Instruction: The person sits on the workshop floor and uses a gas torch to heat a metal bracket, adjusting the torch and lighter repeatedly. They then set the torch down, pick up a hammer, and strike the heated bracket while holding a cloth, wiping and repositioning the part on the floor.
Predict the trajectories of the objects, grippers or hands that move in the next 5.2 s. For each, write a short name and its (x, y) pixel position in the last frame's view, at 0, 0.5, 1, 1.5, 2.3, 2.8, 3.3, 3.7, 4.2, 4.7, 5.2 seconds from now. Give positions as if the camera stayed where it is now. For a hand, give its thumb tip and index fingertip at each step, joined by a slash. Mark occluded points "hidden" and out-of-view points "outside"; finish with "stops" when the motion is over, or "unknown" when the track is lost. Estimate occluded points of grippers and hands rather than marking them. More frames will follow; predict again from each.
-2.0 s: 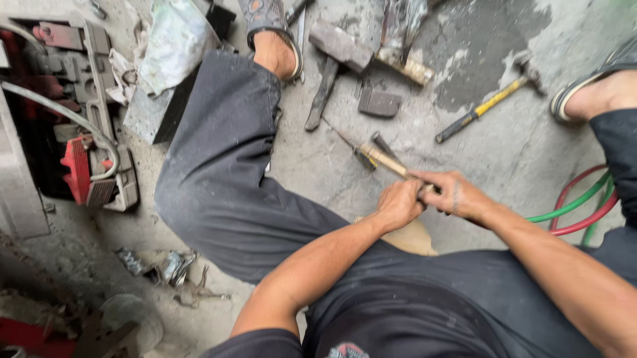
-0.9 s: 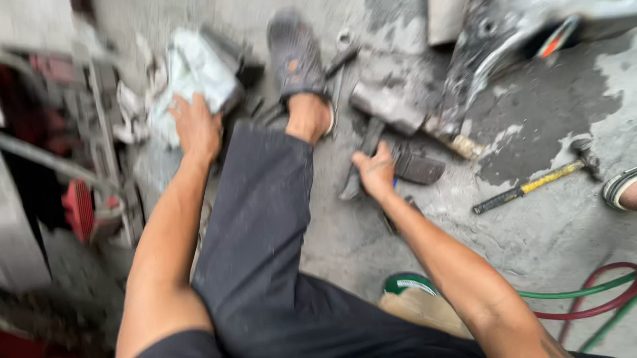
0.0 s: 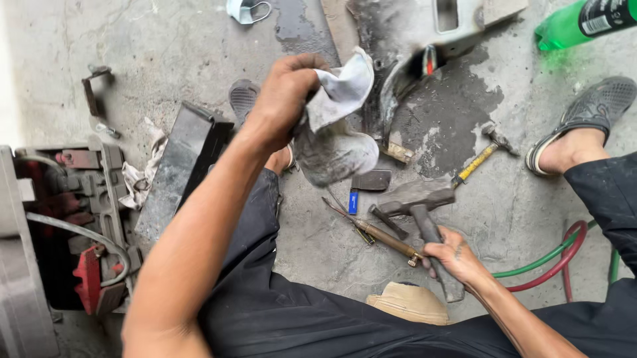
short sledgehammer: (423, 214) (459, 167) (451, 49) (465, 46) (465, 66) (626, 40) (449, 65) (483, 121) (509, 131) stops
pale blue-white cloth: (336, 114) (364, 94) (370, 94) (371, 92) (370, 90) (370, 95) (373, 88) (369, 90) (362, 89) (361, 80) (364, 84)
small wooden block: (395, 152) (395, 152) (395, 152) (395, 152) (395, 152) (395, 152) (395, 152) (395, 152) (395, 152) (395, 152) (380, 147)
left hand: (320, 78)/(333, 80) (378, 110)/(352, 98) (383, 112)/(363, 105) (387, 108)/(367, 102) (387, 106)/(372, 99) (387, 106)/(372, 102) (389, 110)/(378, 106) (382, 103)/(377, 100) (371, 103)/(367, 102) (367, 96)/(366, 96) (370, 97)/(367, 97)
right hand: (424, 248)/(425, 246) (449, 205)/(452, 201) (453, 104)/(466, 76) (462, 101)/(478, 70) (462, 118)/(478, 95) (580, 58)/(608, 34) (458, 117)/(471, 95) (475, 158)/(480, 158) (488, 152)/(493, 156) (495, 157)/(504, 151) (388, 152)/(393, 125)

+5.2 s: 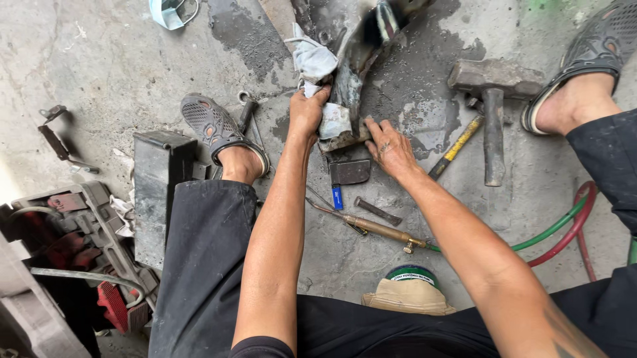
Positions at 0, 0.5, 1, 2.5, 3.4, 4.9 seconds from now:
brass gas torch: (380, 230) (380, 230) (380, 230) (416, 187) (457, 192) (423, 224)
pale blue-white cloth: (317, 72) (311, 91) (318, 90) (281, 169) stops
blue lighter: (337, 197) (337, 197) (337, 197) (338, 190) (443, 279) (289, 177)
large grey metal bracket: (358, 25) (357, 22) (359, 27) (352, 38) stops
left hand: (331, 81)/(330, 79) (321, 99)/(321, 93) (331, 105)/(323, 92) (344, 188)/(331, 185) (454, 243)/(453, 235) (267, 150)/(286, 125)
right hand: (361, 139)/(360, 109) (386, 233)/(389, 211) (354, 156)/(366, 124) (458, 260)/(437, 221) (463, 261)/(473, 202) (472, 289)/(454, 233)

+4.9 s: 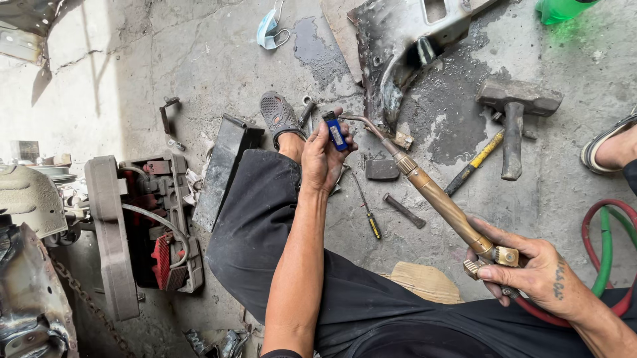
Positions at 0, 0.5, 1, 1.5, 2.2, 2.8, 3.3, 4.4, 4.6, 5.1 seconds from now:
brass gas torch: (440, 202) (438, 205) (469, 172) (466, 164) (466, 160) (464, 154) (431, 136) (427, 126) (427, 125) (422, 125)
blue lighter: (335, 131) (331, 133) (393, 161) (449, 178) (448, 177) (436, 177) (405, 182) (403, 169) stops
left hand: (322, 123)/(339, 111) (311, 121)/(340, 129) (408, 161)/(403, 168) (474, 179)/(483, 178) (474, 175)/(481, 180) (459, 169)/(463, 178) (423, 173)/(427, 177) (420, 161)/(424, 166) stops
right hand: (482, 272)/(471, 223) (477, 273)/(465, 223) (490, 244)/(491, 195) (494, 236)/(487, 213) (489, 229)/(487, 188) (467, 204)/(476, 169) (425, 171)/(441, 146) (423, 162)/(437, 134) stops

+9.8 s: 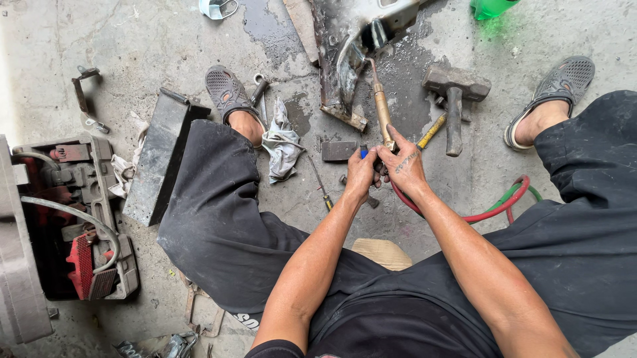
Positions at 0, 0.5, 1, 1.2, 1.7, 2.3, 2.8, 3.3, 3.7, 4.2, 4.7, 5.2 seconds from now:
blue lighter: (363, 152) (360, 150) (361, 150) (359, 149) (333, 136) (222, 71) (259, 81) (265, 89) (266, 92) stops
left hand: (375, 147)/(378, 154) (370, 143)/(374, 151) (372, 144)/(375, 152) (370, 143)/(375, 151) (344, 125)/(345, 135) (236, 62)/(232, 72) (276, 80)/(269, 70) (278, 90)/(272, 88) (279, 94)/(270, 93) (278, 94)/(272, 86) (281, 95)/(275, 89) (281, 97)/(277, 95)

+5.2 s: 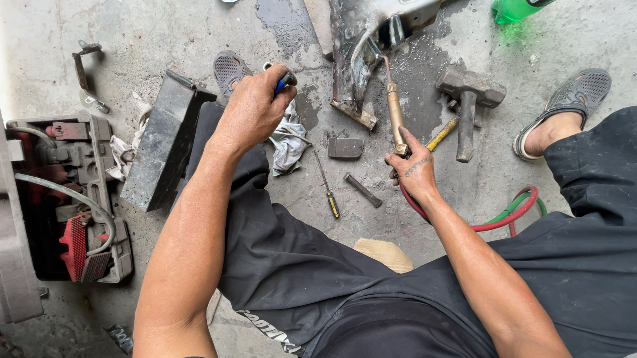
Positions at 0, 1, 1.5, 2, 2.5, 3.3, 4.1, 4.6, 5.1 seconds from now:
brass gas torch: (395, 114) (396, 115) (394, 114) (390, 107) (393, 111) (385, 105) stops
blue lighter: (282, 84) (285, 87) (284, 87) (285, 89) (315, 117) (356, 155) (357, 153) (360, 152) (363, 152)
left hand: (295, 88)/(290, 86) (299, 92)/(291, 89) (297, 92)/(291, 89) (298, 94)/(290, 93) (319, 122)/(322, 118) (368, 151)/(373, 150) (369, 150)/(375, 149) stops
right hand: (387, 157)/(401, 127) (388, 157)/(403, 127) (386, 156)/(400, 126) (383, 154)/(398, 120) stops

